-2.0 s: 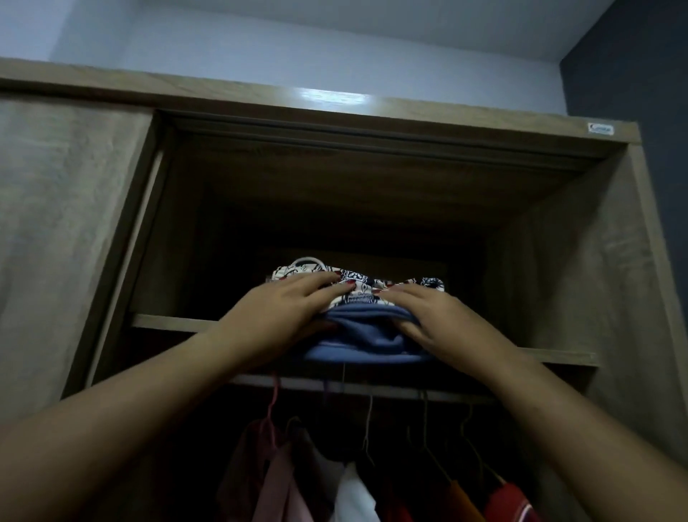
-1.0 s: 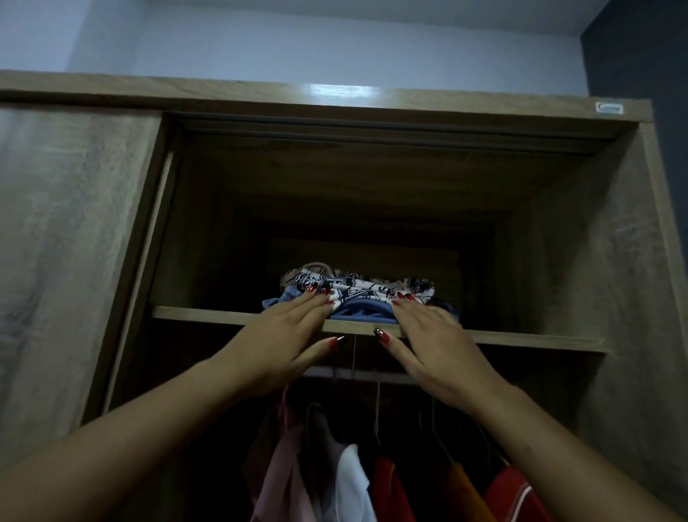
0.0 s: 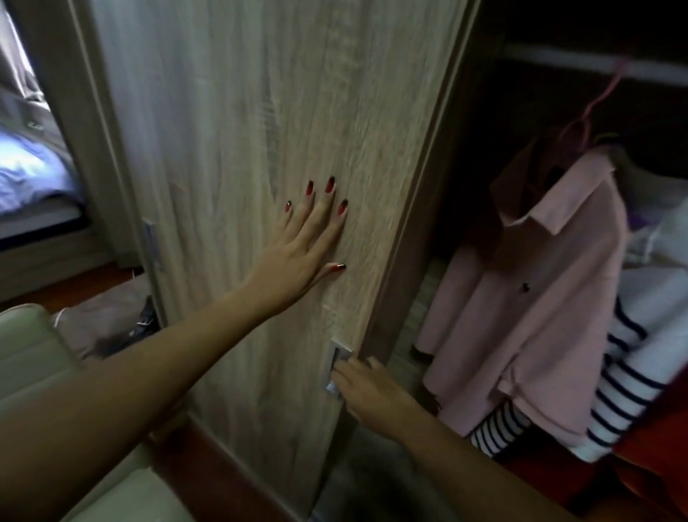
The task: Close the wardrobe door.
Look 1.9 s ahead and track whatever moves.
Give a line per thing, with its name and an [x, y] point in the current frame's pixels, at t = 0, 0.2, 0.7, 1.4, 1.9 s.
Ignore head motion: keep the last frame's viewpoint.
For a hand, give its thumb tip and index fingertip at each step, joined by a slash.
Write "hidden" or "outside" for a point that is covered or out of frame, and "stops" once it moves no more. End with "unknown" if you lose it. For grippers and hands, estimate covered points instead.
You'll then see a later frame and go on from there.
wooden sliding wardrobe door: [263, 205] [263, 226] [354, 272] outside outside
left hand: [343, 261]/[340, 204] [348, 262]/[337, 208] [446, 312]/[448, 259] [686, 507]/outside outside
right hand: [345, 411]/[338, 394] [346, 410]/[335, 385] [429, 458]/[412, 437] outside outside

